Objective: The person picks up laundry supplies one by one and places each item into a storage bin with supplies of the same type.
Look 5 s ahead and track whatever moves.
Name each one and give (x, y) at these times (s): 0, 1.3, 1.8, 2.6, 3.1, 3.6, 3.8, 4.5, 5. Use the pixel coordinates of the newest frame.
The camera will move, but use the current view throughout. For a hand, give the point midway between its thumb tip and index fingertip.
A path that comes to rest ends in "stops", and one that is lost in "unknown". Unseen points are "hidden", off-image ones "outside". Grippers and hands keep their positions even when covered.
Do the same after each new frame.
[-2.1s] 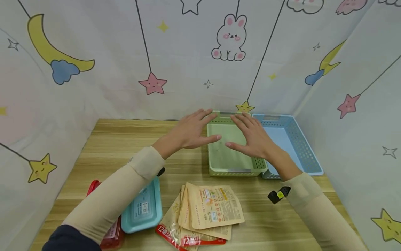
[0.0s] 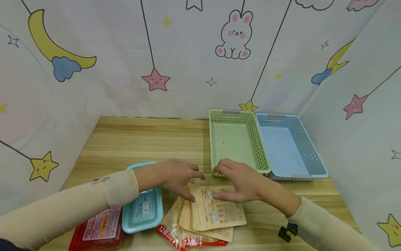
beige pouch with red bottom edge: (217, 208) (215, 208) (216, 204) (216, 200) (216, 195) (217, 191) (219, 187) (224, 183) (225, 179)
left hand: (196, 188) (190, 196) (192, 196) (191, 191) (195, 185) (195, 181) (194, 178) (196, 175) (196, 172)
right hand: (209, 183) (206, 223) (207, 221) (214, 215) (220, 205) (224, 197) (225, 192) (231, 182) (234, 176)

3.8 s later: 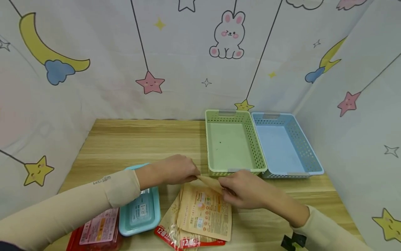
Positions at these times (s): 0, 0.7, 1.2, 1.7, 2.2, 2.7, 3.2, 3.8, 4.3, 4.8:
beige pouch with red bottom edge: (216, 187) (221, 183) (222, 178) (222, 172) (226, 161) (232, 147) (236, 134) (248, 118) (255, 107) (263, 104)
left hand: (191, 178) (192, 175) (192, 172) (193, 161) (200, 149) (210, 134) (213, 122) (226, 107) (232, 97) (239, 99)
right hand: (222, 191) (228, 181) (230, 175) (234, 169) (239, 156) (246, 140) (251, 128) (262, 109) (268, 102) (275, 98)

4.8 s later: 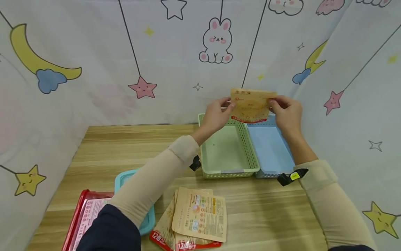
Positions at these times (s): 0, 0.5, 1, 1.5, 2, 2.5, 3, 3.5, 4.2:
beige pouch with red bottom edge: (252, 106) (264, 103) (267, 109) (269, 113) (267, 118) (264, 122) stops
left hand: (230, 101) (243, 101) (248, 104) (251, 106) (252, 109) (251, 114) (251, 113) (251, 111) (249, 110)
right hand: (264, 99) (276, 93) (278, 98) (281, 105) (279, 109) (275, 113) (274, 116) (277, 118) (278, 117)

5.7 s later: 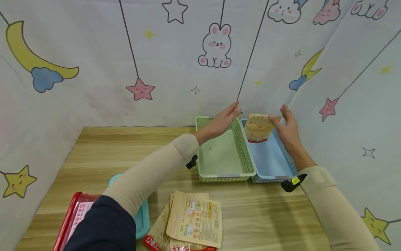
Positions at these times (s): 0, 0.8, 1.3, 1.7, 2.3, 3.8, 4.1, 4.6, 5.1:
left hand: (235, 105) (224, 118) (217, 118) (211, 121) (210, 148) (176, 194) (172, 198) (173, 204) (174, 202)
right hand: (272, 110) (254, 108) (249, 113) (239, 121) (226, 137) (189, 195) (185, 206) (181, 223) (177, 228)

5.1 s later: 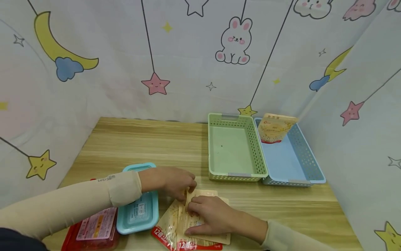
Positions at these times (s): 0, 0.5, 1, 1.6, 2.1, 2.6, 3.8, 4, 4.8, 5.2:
beige pouch with red bottom edge: (207, 216) (211, 214) (210, 214) (210, 211) (209, 208) (210, 204) (224, 186) (223, 183) (225, 181) (227, 175)
left hand: (183, 197) (184, 199) (184, 199) (184, 199) (187, 198) (193, 190) (200, 175) (201, 173) (205, 172) (205, 167)
right hand: (185, 222) (186, 228) (187, 228) (195, 225) (205, 220) (214, 210) (228, 192) (228, 190) (236, 196) (240, 189)

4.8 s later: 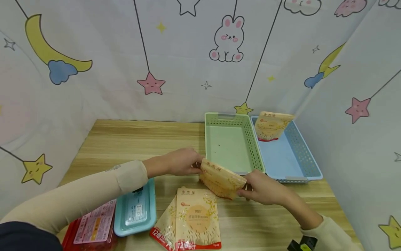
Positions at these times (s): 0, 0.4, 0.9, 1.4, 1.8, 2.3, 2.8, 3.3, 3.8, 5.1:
beige pouch with red bottom edge: (222, 179) (224, 173) (229, 162) (232, 151) (239, 137) (247, 126) (255, 120) (259, 114) (272, 114) (289, 116)
left hand: (202, 171) (202, 166) (206, 157) (208, 146) (214, 136) (222, 127) (229, 121) (236, 113) (246, 112) (267, 118)
right hand: (234, 194) (237, 187) (244, 171) (247, 158) (253, 145) (260, 132) (267, 124) (273, 120) (285, 114) (300, 116)

